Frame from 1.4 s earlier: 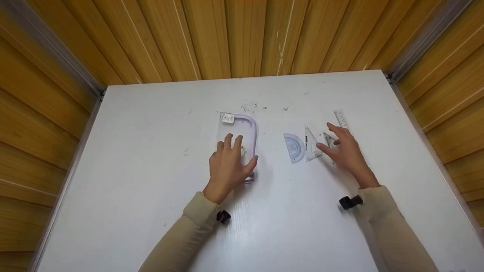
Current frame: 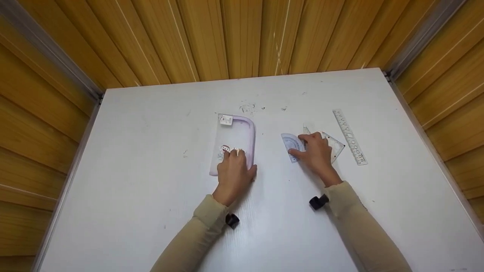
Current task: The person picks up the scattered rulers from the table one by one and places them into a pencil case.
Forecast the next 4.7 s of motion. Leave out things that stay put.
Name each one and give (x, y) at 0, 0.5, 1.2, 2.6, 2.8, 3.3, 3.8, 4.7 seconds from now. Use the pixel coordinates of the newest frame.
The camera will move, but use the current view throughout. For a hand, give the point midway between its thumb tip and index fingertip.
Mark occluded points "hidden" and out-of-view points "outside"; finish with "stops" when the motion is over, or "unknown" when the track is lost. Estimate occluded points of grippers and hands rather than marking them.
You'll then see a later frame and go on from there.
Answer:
blue plastic protractor: (292, 146) (291, 146) (294, 149) (262, 143) (259, 141) (253, 140) (246, 139) (234, 141)
right hand: (299, 146) (299, 146) (304, 143) (273, 140) (269, 138) (264, 138) (257, 140) (247, 140)

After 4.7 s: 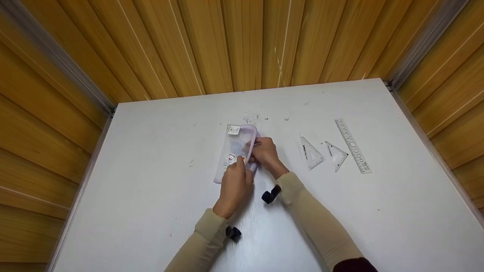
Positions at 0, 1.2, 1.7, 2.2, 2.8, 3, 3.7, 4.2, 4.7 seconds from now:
right hand: (251, 150) (254, 149) (255, 148) (264, 146) (280, 143) (288, 142) (302, 141) (308, 141) (316, 141)

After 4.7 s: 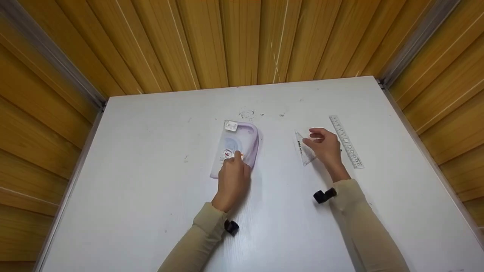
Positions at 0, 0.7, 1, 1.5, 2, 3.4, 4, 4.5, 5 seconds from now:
clear long set square: (305, 151) (305, 151) (305, 151) (305, 151) (304, 145) (303, 150) (303, 149) (299, 147) (295, 147)
right hand: (311, 138) (311, 140) (310, 142) (307, 145) (306, 145) (308, 144) (309, 142) (306, 140) (301, 139)

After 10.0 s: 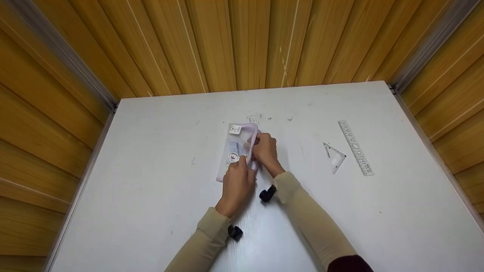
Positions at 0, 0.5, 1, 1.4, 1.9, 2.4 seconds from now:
right hand: (252, 145) (253, 145) (258, 146) (259, 146) (266, 143) (269, 142)

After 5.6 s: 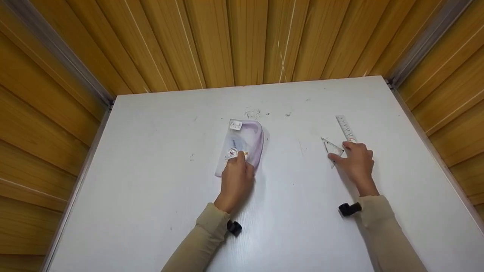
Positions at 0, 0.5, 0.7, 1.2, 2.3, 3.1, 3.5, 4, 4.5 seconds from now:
clear small isosceles set square: (333, 150) (332, 150) (332, 150) (331, 151) (325, 149) (311, 144) (297, 141) (281, 140) (266, 140)
right hand: (342, 152) (337, 153) (337, 153) (338, 152) (339, 148) (325, 142) (311, 141) (293, 140) (277, 139)

